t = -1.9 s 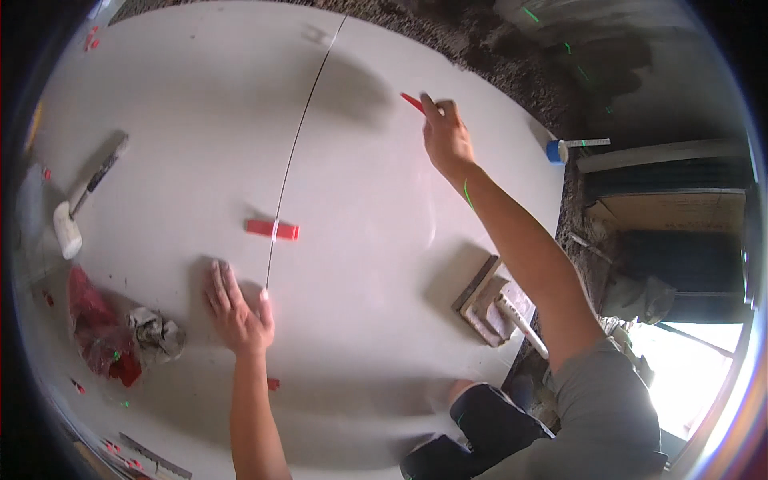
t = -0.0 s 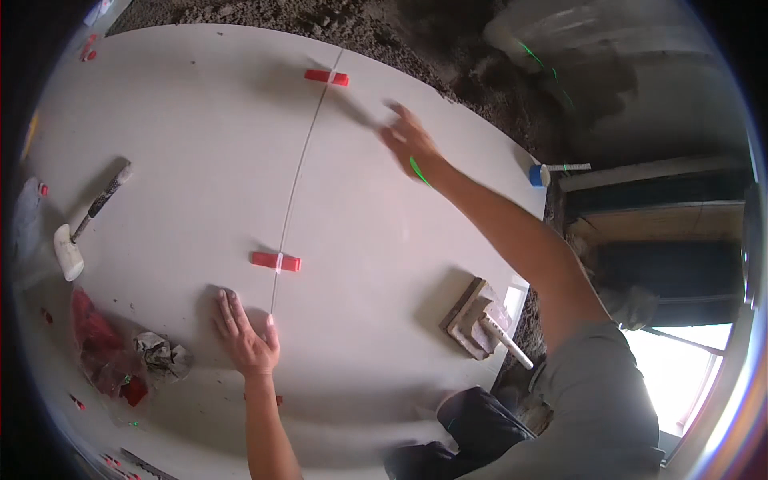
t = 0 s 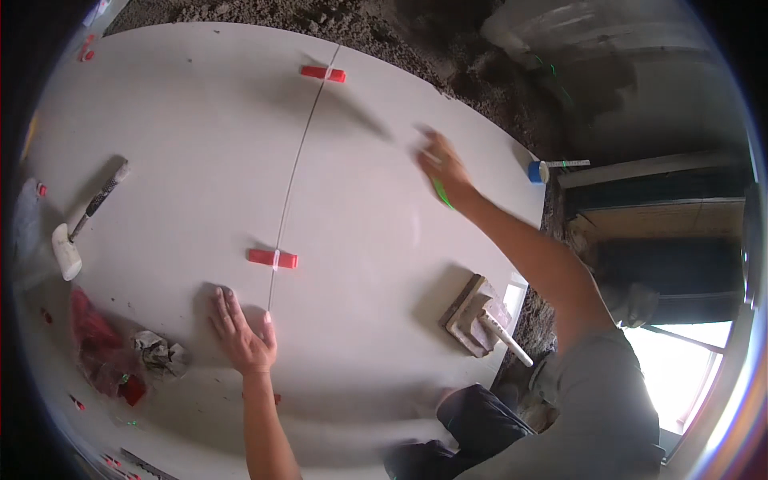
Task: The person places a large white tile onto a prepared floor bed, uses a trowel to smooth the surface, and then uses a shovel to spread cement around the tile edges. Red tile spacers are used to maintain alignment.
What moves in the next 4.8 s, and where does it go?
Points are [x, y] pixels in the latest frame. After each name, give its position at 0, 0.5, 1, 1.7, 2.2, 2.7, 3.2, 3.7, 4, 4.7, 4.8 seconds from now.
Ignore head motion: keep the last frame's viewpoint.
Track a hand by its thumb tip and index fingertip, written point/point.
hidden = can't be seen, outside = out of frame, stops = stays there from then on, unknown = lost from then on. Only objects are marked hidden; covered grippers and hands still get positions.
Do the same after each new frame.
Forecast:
flat tile-beating trowel with white handle: [479, 317] [473, 292] [203, 185] [224, 196] [208, 218] [185, 196] [164, 152] [193, 142] [170, 163] [231, 182] [231, 182]
right hand: [422, 152]/[427, 134] [494, 332]/[497, 343] [309, 161]/[344, 175] [291, 163]/[324, 164] [259, 161]/[309, 177] [220, 169]/[267, 183] [218, 133]/[275, 162] [261, 154]/[302, 164] [228, 146]/[282, 171] [334, 59]/[333, 55] [332, 60]/[330, 56]

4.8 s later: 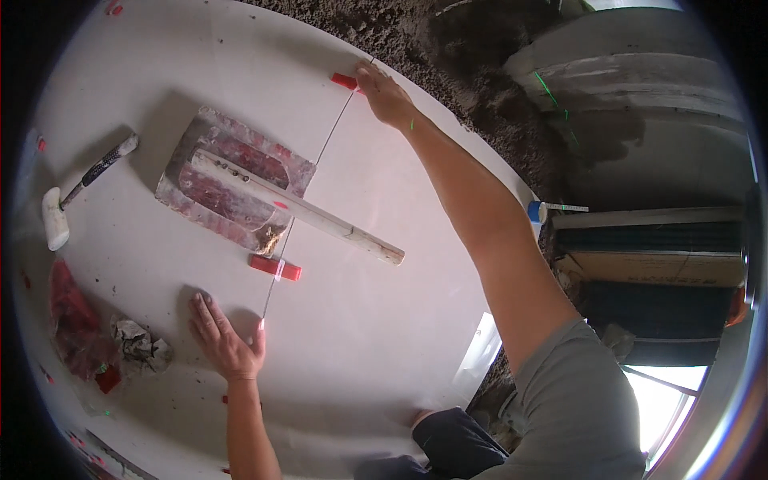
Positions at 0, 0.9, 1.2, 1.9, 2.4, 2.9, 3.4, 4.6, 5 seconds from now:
flat tile-beating trowel with white handle: [238, 180] [238, 180] [238, 180] [238, 180] [238, 180] [238, 180] [195, 178] [192, 274] [135, 229]
right hand: [358, 72]/[354, 66] [312, 87]/[333, 61] [268, 95]/[310, 77] [366, 275]/[366, 249] [282, 257]/[309, 288] [281, 265]/[306, 281] [246, 212]/[303, 216] [249, 315]/[266, 300] [215, 293]/[268, 303]

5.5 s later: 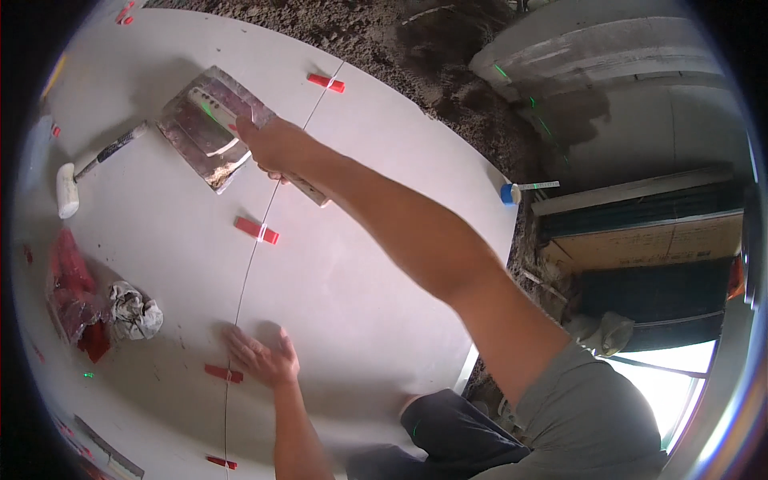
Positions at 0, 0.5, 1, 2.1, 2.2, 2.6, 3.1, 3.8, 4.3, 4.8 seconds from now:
flat tile-beating trowel with white handle: [217, 125] [235, 129] [235, 129] [235, 129] [235, 129] [235, 129] [231, 114] [121, 285] [170, 243] [220, 155]
right hand: [236, 128]/[268, 172] [280, 130]/[298, 153] [331, 74]/[328, 69] [312, 157]/[316, 123] [303, 137]/[305, 106] [340, 240]/[330, 213] [241, 121]/[262, 141] [168, 283]/[211, 280] [188, 250]/[228, 258] [244, 149]/[268, 183]

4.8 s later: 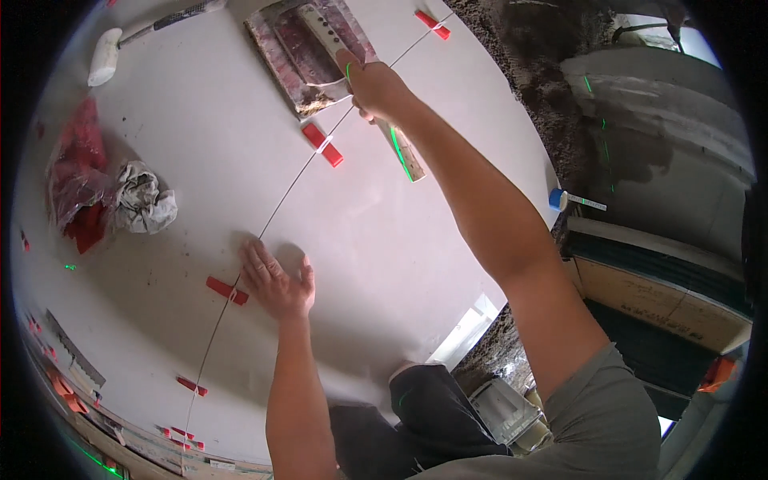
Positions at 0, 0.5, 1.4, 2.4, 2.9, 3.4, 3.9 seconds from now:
flat tile-beating trowel with white handle: [312, 50] [348, 62] stops
left hand: [306, 255]/[256, 238] [304, 252]/[257, 234] [241, 229]/[211, 205] [203, 224]/[180, 199] [203, 224]/[185, 201] [404, 334]/[390, 319] [390, 447]/[390, 446]
right hand: [346, 52]/[353, 97] [484, 248]/[509, 244] [538, 221]/[554, 215] [536, 220]/[554, 215] [520, 230]/[540, 223] [515, 203]/[527, 195] [455, 263]/[473, 243]

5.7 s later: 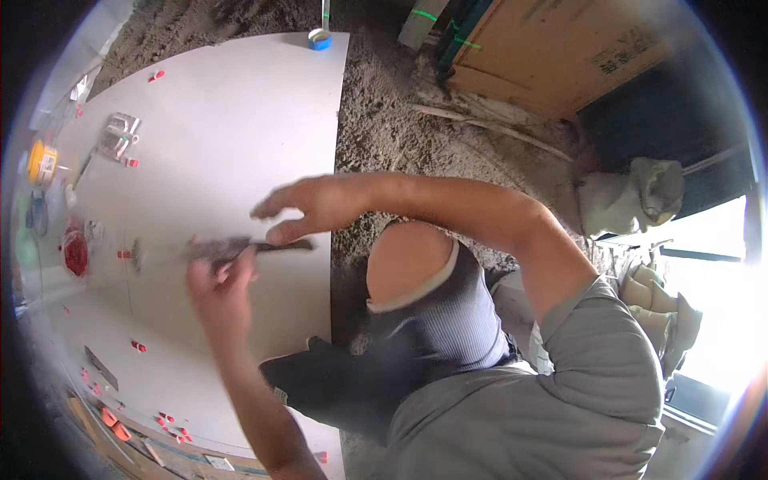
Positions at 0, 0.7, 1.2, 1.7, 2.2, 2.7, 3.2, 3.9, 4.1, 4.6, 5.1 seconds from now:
cement-covered metal rod: [250, 248] [390, 165] [374, 73] [378, 56] [378, 55] [384, 54] [383, 41] [371, 2] outside outside outside
left hand: [236, 262]/[223, 251] [280, 150]/[249, 146] [298, 113]/[267, 103] [301, 113]/[269, 101] [298, 111]/[268, 98] [300, 109]/[270, 96] [272, 92]/[242, 97] [267, 83]/[235, 82] [255, 74]/[226, 74] stops
right hand: [272, 231]/[271, 210] [410, 170]/[421, 181] [382, 75]/[401, 88] [381, 54]/[403, 62] [379, 51]/[406, 49] [382, 53]/[412, 55] [396, 25]/[381, 31] outside outside outside outside

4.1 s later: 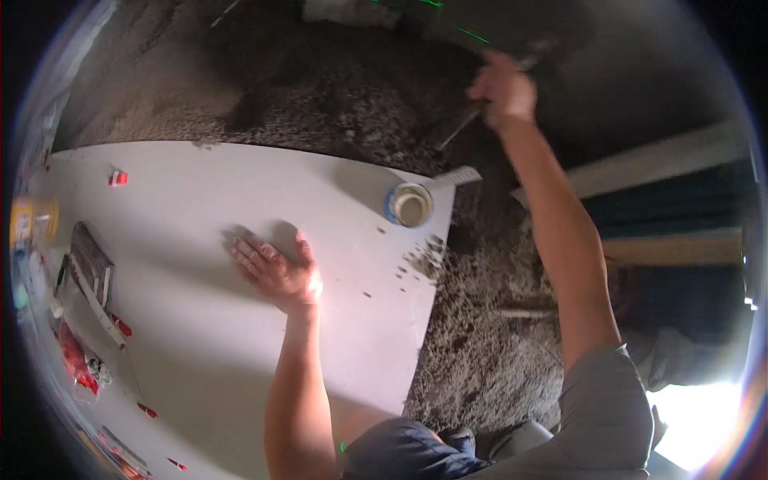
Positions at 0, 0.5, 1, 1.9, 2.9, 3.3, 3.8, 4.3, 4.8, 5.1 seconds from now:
cement-covered metal rod: [488, 98] [465, 20] [336, 46] [276, 40] [467, 90] [580, 155] [551, 215] [535, 254] [560, 291] [548, 332]
left hand: [301, 231]/[248, 228] [294, 218]/[241, 216] [297, 218]/[242, 217] [292, 219]/[237, 218] [289, 216]/[235, 212] [290, 213]/[231, 208] [278, 211]/[228, 205] [319, 216]/[281, 197] [377, 372]/[355, 358] [341, 418]/[318, 414]
right hand: [490, 63]/[487, 70] outside outside outside [487, 45]/[478, 53] [615, 133]/[601, 132] [585, 204]/[569, 206] [545, 239]/[528, 252] [577, 296]/[558, 276] [570, 348]/[562, 346]

